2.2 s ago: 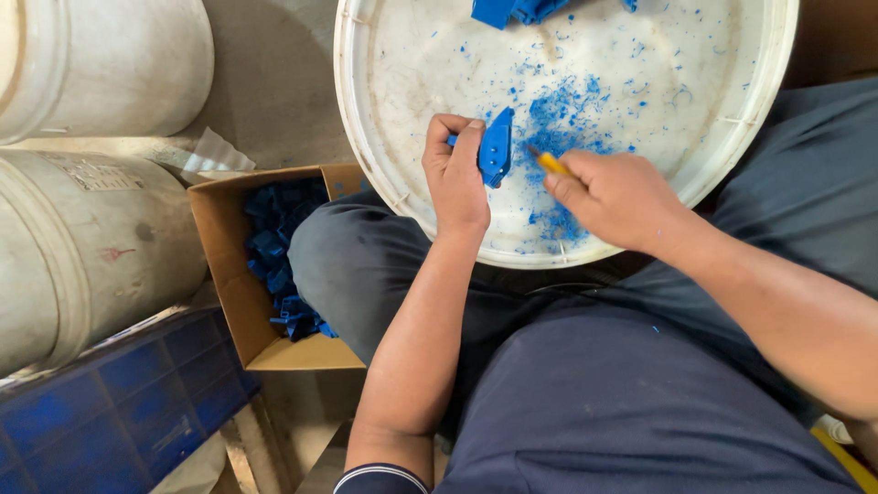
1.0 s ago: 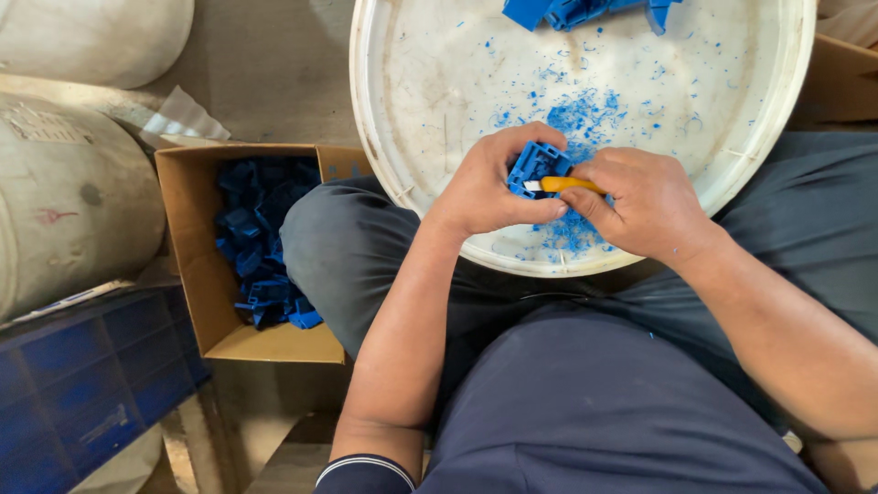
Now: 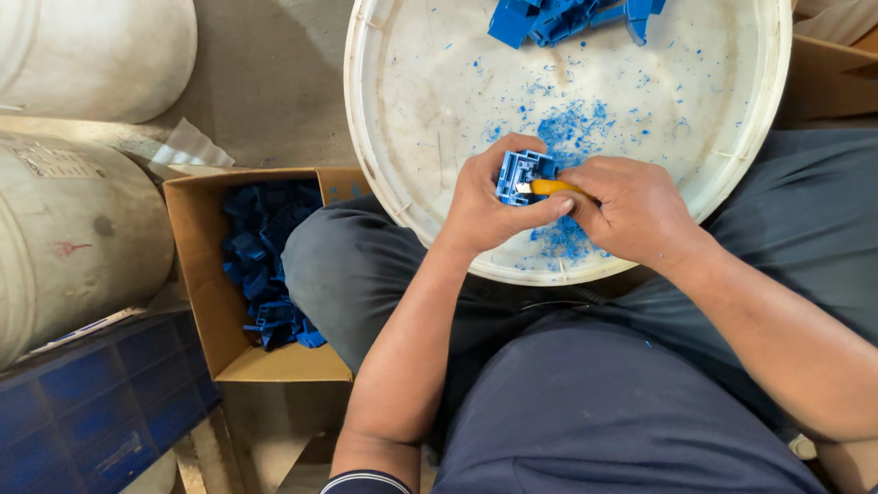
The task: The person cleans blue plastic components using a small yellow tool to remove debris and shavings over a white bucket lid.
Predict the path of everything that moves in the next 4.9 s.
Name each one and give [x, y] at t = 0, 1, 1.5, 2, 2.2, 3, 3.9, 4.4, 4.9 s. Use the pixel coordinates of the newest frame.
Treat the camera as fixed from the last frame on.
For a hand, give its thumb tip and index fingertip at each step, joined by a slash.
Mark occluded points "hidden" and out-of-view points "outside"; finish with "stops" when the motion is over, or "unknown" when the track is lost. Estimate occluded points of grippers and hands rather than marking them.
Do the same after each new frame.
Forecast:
small yellow utility knife: [550, 187] [560, 180] [557, 178] [555, 180] [554, 179] [558, 170] [556, 172] [551, 165] [554, 171]
left hand: [568, 205]/[548, 158] [562, 204]/[542, 148] [559, 203]/[542, 151] [558, 203]/[541, 149] [560, 198]/[539, 149] [546, 186]/[538, 144] [549, 191]/[542, 152] [568, 184]/[533, 146] [574, 195]/[537, 144]
right hand: [566, 197]/[563, 186] [569, 188]/[568, 174] [563, 189]/[563, 177] [564, 189]/[564, 179] [565, 188]/[565, 178] [570, 172]/[575, 177] [563, 176]/[563, 171] [570, 175]/[559, 150] [572, 173]/[575, 178]

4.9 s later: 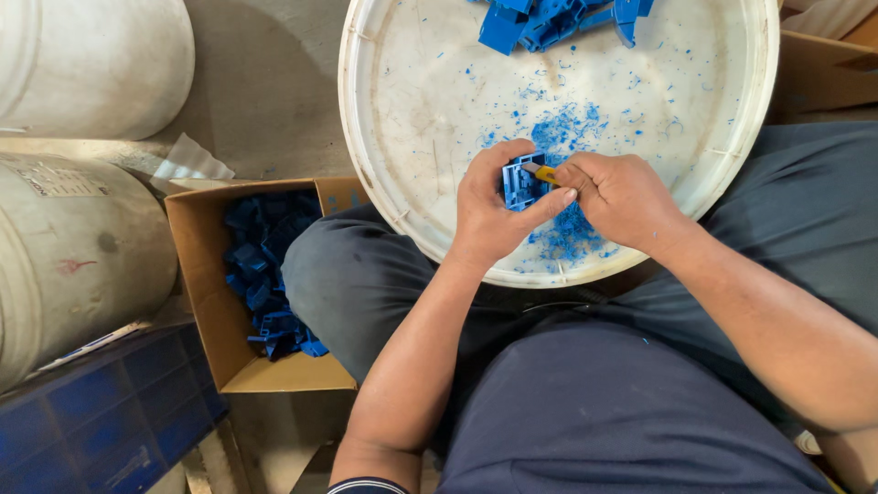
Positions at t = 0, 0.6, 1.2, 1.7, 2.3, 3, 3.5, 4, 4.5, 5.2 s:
small yellow utility knife: [546, 174] [538, 178] [543, 169] [551, 169] [583, 159] [552, 175] [543, 178] stops
blue plastic component: [524, 181] [519, 180] [518, 176] [514, 175] [555, 177] [509, 179] stops
left hand: [566, 198]/[527, 148] [566, 190]/[531, 154] [565, 187]/[522, 145] [560, 191]/[525, 159] [595, 195]/[559, 167] [553, 199]/[522, 153] stops
right hand: [564, 175]/[567, 180] [562, 187]/[557, 187] [560, 183]/[548, 169] [576, 188]/[557, 167] [606, 177]/[590, 165] [558, 182]/[554, 168] [557, 187]/[547, 170] stops

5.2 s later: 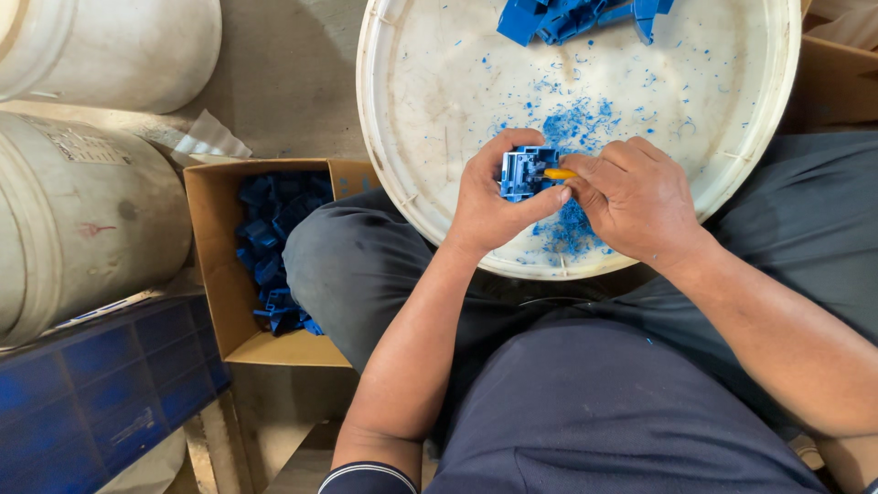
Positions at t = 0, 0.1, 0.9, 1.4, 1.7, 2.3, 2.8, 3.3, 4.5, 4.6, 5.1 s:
small yellow utility knife: [558, 174] [558, 172] [561, 185] [563, 192] [562, 202] [551, 204] [552, 181] [553, 185] [546, 193] [549, 190] [557, 179]
blue plastic component: [527, 173] [527, 172] [530, 180] [531, 184] [529, 195] [505, 194] [527, 177] stops
left hand: [565, 195]/[545, 148] [564, 195]/[543, 147] [552, 207]/[547, 159] [554, 215]/[550, 163] [569, 220]/[554, 181] [542, 219]/[522, 173] [566, 215]/[546, 158] [568, 216]/[554, 159] [562, 213]/[554, 167] [563, 213]/[554, 163] [567, 211]/[545, 151]
right hand: [571, 184]/[566, 163] [569, 183]/[564, 162] [569, 191]/[567, 182] [565, 205]/[572, 182] [585, 218]/[581, 203] [565, 213]/[564, 206] [563, 181]/[578, 193] [564, 185]/[583, 196] [560, 197]/[580, 198] [561, 193]/[578, 198] [565, 189]/[567, 177]

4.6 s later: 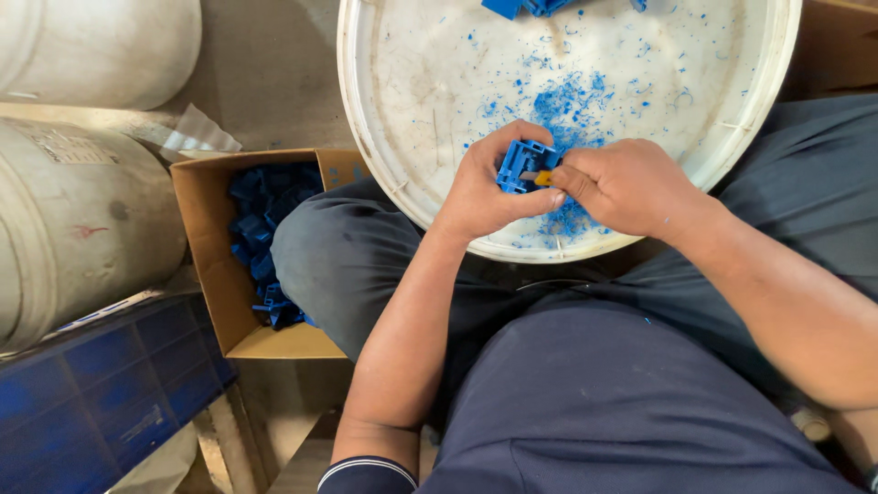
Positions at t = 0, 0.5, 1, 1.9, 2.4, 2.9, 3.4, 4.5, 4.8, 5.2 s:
small yellow utility knife: [545, 177] [553, 165] [556, 164] [556, 151] [573, 139] [620, 129] [617, 96] [636, 181] [625, 189] [617, 186]
blue plastic component: [527, 166] [524, 166] [524, 165] [534, 161] [525, 150] [583, 157] [561, 125] [570, 191] stops
left hand: [560, 200]/[550, 149] [564, 198]/[539, 137] [560, 196]/[540, 136] [582, 176]/[538, 129] [574, 174]/[530, 124] [596, 192]/[579, 122] [554, 135]/[553, 119] [577, 161]/[581, 144] [573, 167]/[576, 155] [581, 169]/[579, 158]
right hand: [558, 180]/[575, 184] [561, 176]/[563, 162] [565, 172]/[566, 165] [585, 166]/[571, 154] [583, 145]/[583, 148] [599, 150]/[601, 109] [592, 129]/[584, 101] [638, 190]/[624, 162] [600, 212]/[604, 184] [575, 214]/[619, 191]

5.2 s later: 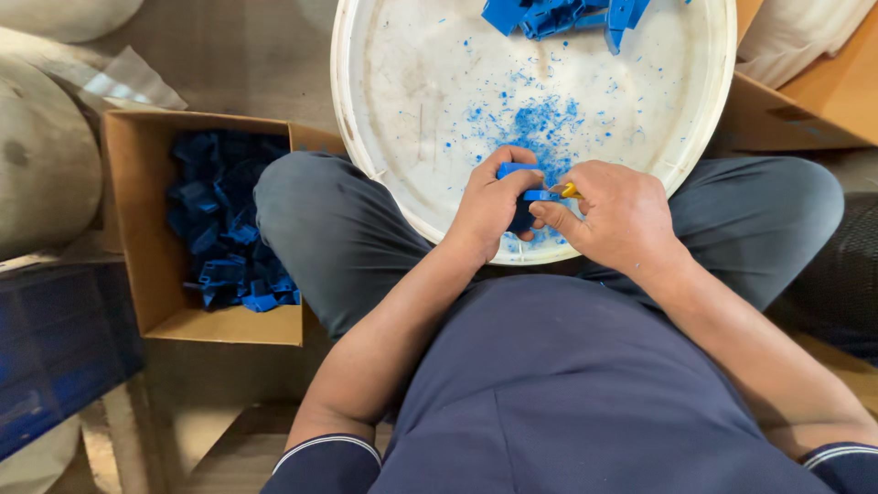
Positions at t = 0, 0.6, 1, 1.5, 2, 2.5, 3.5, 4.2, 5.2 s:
small yellow utility knife: [568, 191] [565, 194] [564, 199] [557, 189] [557, 189] [553, 203] [563, 189] [559, 197] [596, 169]
blue plastic component: [524, 193] [523, 193] [522, 189] [515, 179] [509, 178] [508, 180] [514, 187] [512, 180] [303, 236]
left hand: [538, 174]/[536, 166] [537, 177]/[534, 169] [531, 169]/[530, 163] [522, 171]/[511, 143] [526, 172]/[518, 145] [526, 172]/[519, 147] [501, 154]/[509, 167] [509, 158]/[510, 173] [251, 224]/[280, 196]
right hand: [532, 210]/[568, 197] [530, 208]/[569, 201] [529, 203]/[571, 209] [521, 214]/[558, 202] [523, 213]/[562, 204] [523, 211]/[557, 212] [520, 205]/[572, 198] [524, 209]/[569, 213] [569, 183]/[572, 172]

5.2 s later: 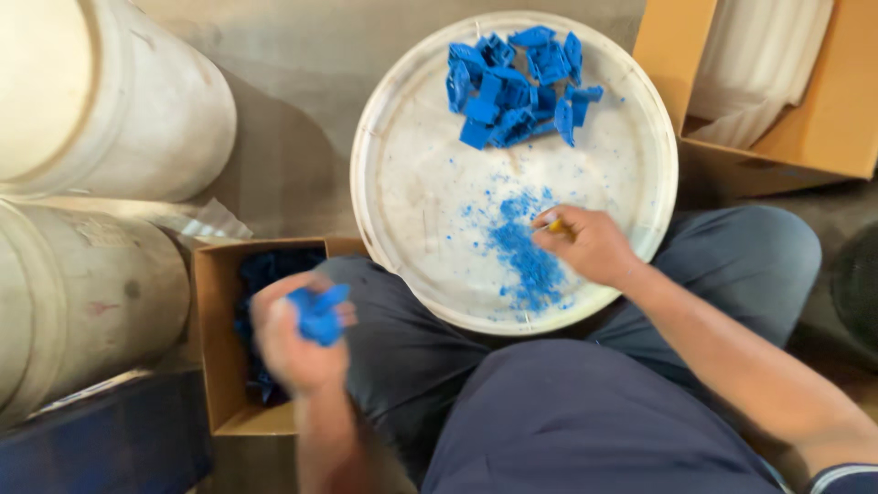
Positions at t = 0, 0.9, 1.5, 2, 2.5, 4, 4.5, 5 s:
small yellow utility knife: [556, 225] [544, 232] [556, 164] hidden hidden [509, 256] [508, 281] [530, 238]
blue plastic component: [562, 119] [511, 241] [496, 179] [515, 266] [498, 249] [504, 269] [499, 264] [494, 255]
left hand: [279, 308]/[300, 285] [513, 248]/[493, 218] [485, 193]/[484, 179] [508, 265]/[508, 250] [493, 251]/[493, 234] [486, 228]/[489, 231] [482, 227]/[482, 228] [462, 228]/[490, 241]
right hand: [535, 240]/[538, 231] [501, 232]/[509, 230] [545, 179]/[542, 152] [567, 160]/[573, 144] [580, 167]/[573, 147] [482, 305]/[514, 259] [480, 299]/[519, 285] [505, 251]/[513, 243]

